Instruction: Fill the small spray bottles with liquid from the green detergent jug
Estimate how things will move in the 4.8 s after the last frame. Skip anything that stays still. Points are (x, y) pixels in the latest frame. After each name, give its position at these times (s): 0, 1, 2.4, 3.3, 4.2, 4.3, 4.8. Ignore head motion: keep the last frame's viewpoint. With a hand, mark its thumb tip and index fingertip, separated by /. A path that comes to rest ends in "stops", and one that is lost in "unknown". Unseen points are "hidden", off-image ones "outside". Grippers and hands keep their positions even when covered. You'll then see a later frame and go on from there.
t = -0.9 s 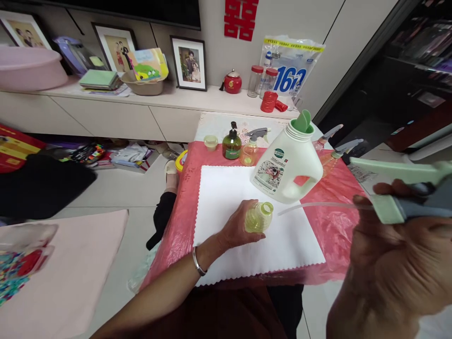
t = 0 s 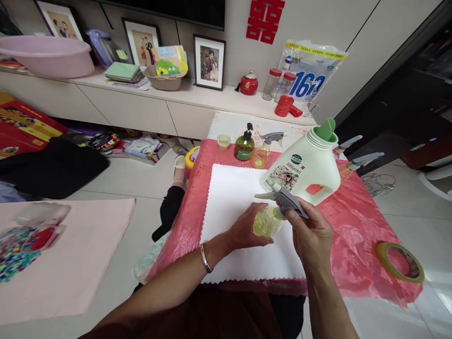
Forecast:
right hand: (286, 211)/(293, 197) (278, 218)/(283, 201) (283, 215)/(280, 204) (283, 212)/(281, 205) (282, 214)/(282, 208) (281, 214)/(282, 208) (275, 213)/(278, 203)

